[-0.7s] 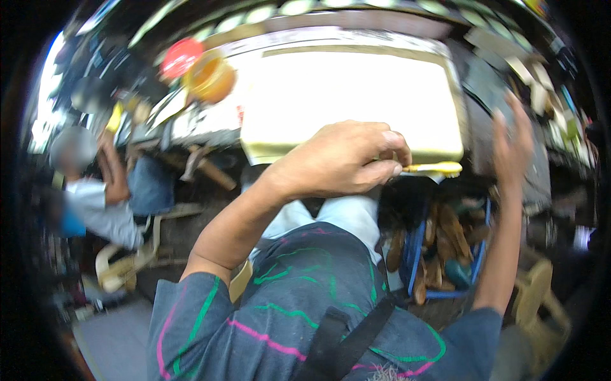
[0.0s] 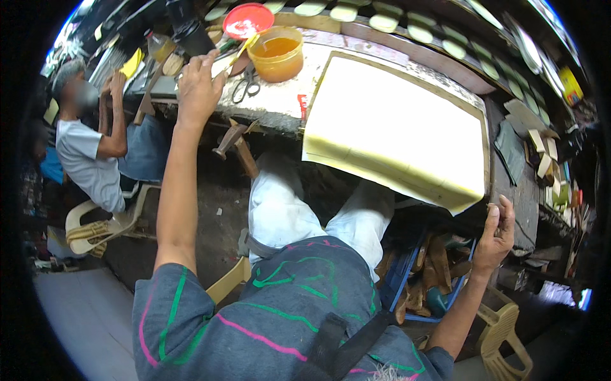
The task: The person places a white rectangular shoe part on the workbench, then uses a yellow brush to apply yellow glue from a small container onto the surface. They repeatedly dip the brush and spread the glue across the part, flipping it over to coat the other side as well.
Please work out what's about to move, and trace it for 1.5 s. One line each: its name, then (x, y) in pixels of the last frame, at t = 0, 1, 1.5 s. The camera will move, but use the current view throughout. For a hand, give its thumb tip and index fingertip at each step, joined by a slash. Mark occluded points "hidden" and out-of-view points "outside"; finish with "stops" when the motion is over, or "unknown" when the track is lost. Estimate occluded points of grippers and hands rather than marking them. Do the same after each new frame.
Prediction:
yellow glue brush: (241, 51) outside outside
white-yellow rectangular shoe sheet: (394, 130) (403, 145) (454, 36)
left hand: (222, 68)/(218, 56) (358, 150)/(368, 130) unknown
right hand: (495, 209)/(500, 197) (354, 55)/(360, 67) (513, 10)/(434, 15)

